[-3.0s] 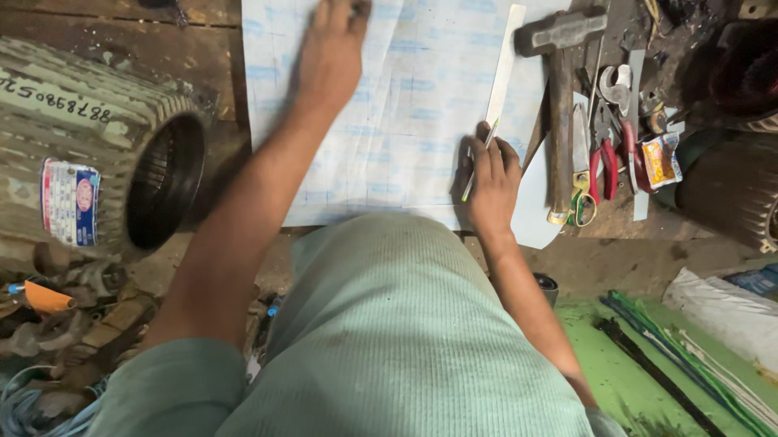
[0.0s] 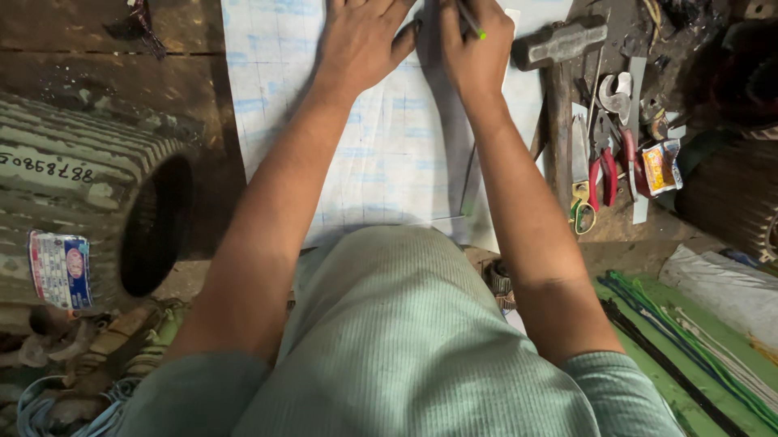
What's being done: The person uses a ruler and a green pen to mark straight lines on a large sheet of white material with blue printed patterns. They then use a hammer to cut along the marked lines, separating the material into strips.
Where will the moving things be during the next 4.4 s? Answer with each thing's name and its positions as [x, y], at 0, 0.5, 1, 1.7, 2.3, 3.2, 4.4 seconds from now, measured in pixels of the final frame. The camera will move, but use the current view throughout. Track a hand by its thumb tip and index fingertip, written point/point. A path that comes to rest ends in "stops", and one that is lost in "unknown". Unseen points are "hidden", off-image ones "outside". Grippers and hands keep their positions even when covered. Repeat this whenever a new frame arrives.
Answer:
green pen: [468, 17] [463, 85] [459, 143] [470, 222] [444, 155] [467, 273] [436, 259]
large white sheet with blue print: [383, 121] [383, 121] [383, 121] [383, 121] [383, 121] [383, 121] [408, 158]
small white template strip: hidden hidden hidden [414, 143] [413, 147] [412, 236] [413, 245]

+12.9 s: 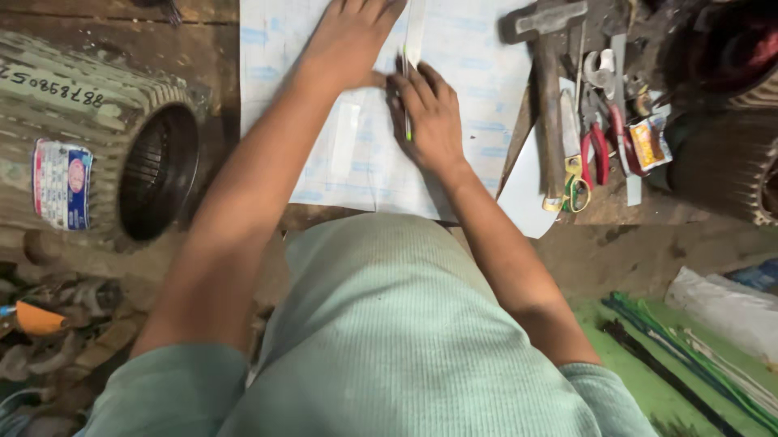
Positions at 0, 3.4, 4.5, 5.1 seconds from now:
green pen: [406, 103] [464, 100] [449, 105] [453, 150]
steel ruler: [413, 42] [490, 114] stops
small white template strip: [345, 138] hidden [417, 86] [415, 102]
right hand: [398, 98]/[395, 66] [454, 85]/[459, 70] [441, 93]/[448, 80] [443, 137]/[448, 125]

